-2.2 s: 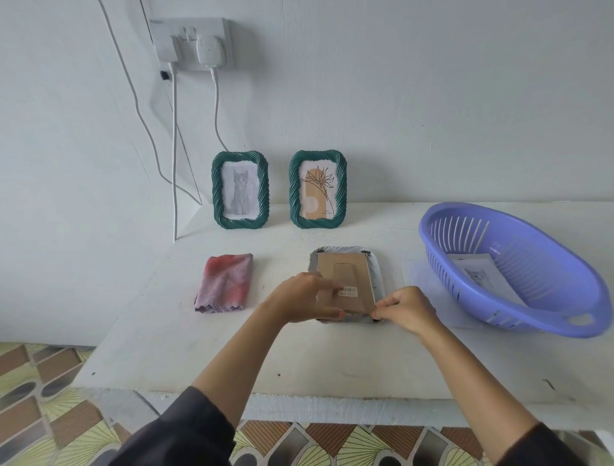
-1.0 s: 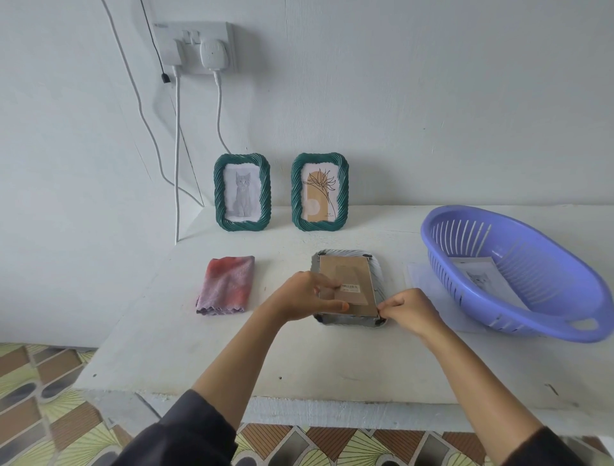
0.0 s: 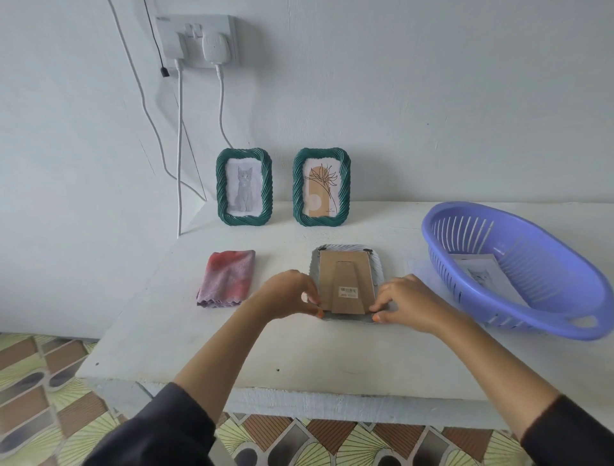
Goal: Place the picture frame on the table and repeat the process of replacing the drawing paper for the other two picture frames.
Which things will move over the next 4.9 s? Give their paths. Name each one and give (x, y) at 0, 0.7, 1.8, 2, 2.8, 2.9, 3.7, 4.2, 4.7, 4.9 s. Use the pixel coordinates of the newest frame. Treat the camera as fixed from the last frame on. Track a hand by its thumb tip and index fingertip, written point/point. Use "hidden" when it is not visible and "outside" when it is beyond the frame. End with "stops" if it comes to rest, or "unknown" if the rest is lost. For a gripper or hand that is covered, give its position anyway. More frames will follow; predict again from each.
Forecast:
grey woven picture frame: (346, 282) (346, 282) (348, 287) (349, 286) (350, 281) (362, 273) (344, 283) stops
brown cardboard frame backing: (345, 282) (346, 282) (347, 288) (347, 287) (348, 284) (359, 275) hidden hidden hidden hidden
left hand: (324, 312)/(320, 301) (324, 304)/(317, 302) (326, 253)/(327, 247) (326, 253)/(327, 247) (308, 264)/(312, 261) (312, 259)/(315, 255) (310, 265)/(326, 261) (307, 270)/(317, 278) (257, 265)/(216, 249) (254, 266)/(222, 262)
right hand: (368, 312)/(365, 306) (373, 307)/(376, 314) (363, 253)/(365, 257) (363, 252)/(363, 251) (385, 280)/(383, 262) (394, 261)/(395, 247) (364, 279)/(368, 261) (371, 275)/(370, 257) stops

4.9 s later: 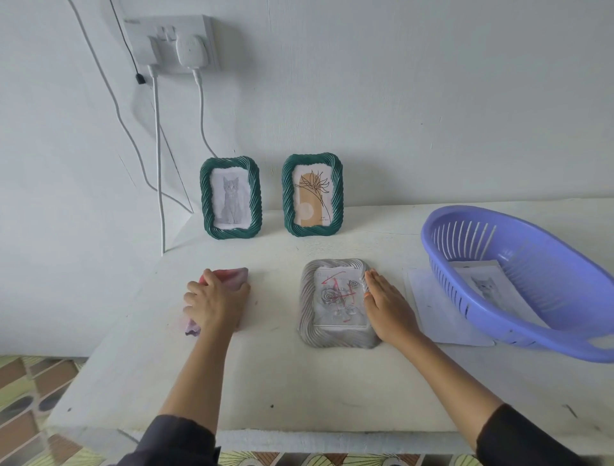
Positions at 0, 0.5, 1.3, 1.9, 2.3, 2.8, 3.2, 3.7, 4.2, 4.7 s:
red and lilac cloth: (219, 298) (305, 266) (347, 302) (359, 294) (366, 321) (368, 309) (357, 316) (365, 254) (320, 289) (213, 303)
left hand: (244, 284)/(209, 281) (320, 230)/(301, 237) (305, 281)/(308, 262) (306, 279)/(308, 263) (305, 281)/(307, 264) (306, 280)/(308, 263) (306, 281)/(307, 265) (307, 265)/(302, 255) (291, 258)/(290, 257) (211, 272)/(204, 268)
right hand: (368, 290)/(367, 269) (325, 251)/(321, 248) (352, 306)/(322, 289) (372, 287)/(341, 282) (377, 319)/(339, 313) (384, 300)/(348, 293) (361, 312)/(328, 310) (355, 242)/(346, 240) (333, 249)/(308, 264) (372, 285)/(372, 273)

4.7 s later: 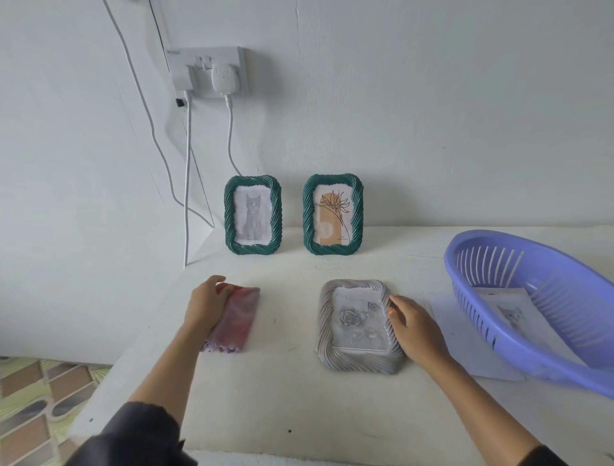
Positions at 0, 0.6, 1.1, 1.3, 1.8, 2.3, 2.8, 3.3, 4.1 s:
grey woven picture frame: (359, 326) (359, 326) (359, 326) (359, 326) (352, 325) (384, 244) (456, 168) (435, 189) (427, 202)
left hand: (231, 287)/(224, 282) (259, 304)/(249, 282) (233, 304)/(236, 288) (241, 299)/(239, 279) (308, 304)/(298, 308) (338, 263)/(345, 255) (399, 203)/(395, 193) (390, 222)/(391, 210) (390, 232)/(382, 220)
right hand: (392, 308)/(391, 295) (392, 308)/(391, 294) (392, 308)/(391, 294) (389, 307)/(396, 295) (384, 316)/(397, 325) (391, 255)/(398, 252) (441, 198)/(443, 191) (430, 217)/(429, 210) (438, 225)/(437, 218)

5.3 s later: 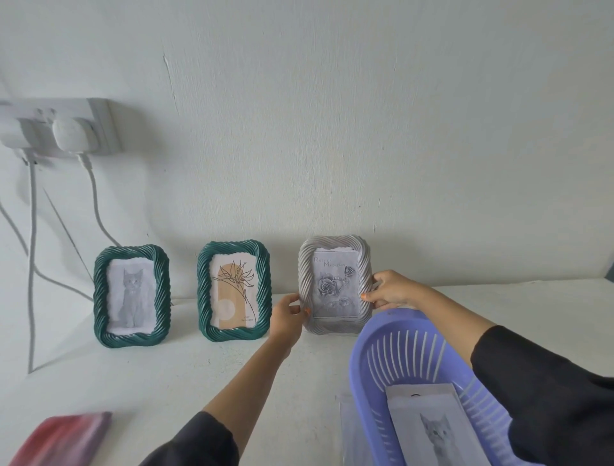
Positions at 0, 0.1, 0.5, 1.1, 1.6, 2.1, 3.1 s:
loose white drawing paper: (354, 431) (354, 431) (354, 431) (354, 431) (376, 437) (373, 430) (435, 395)
purple plastic basket: (439, 396) (439, 396) (439, 396) (439, 396) (455, 397) (453, 396) (448, 393)
left hand: (306, 311)/(302, 298) (306, 310)/(301, 297) (298, 310)/(289, 294) (331, 450)/outside (370, 456)/(346, 442) (358, 460)/outside (370, 409)/(355, 368)
right hand: (361, 300)/(362, 292) (361, 298)/(363, 294) (370, 288)/(390, 275) (350, 426)/(357, 367) (356, 442)/(359, 378) (358, 438)/(359, 376) (469, 426)/(466, 416)

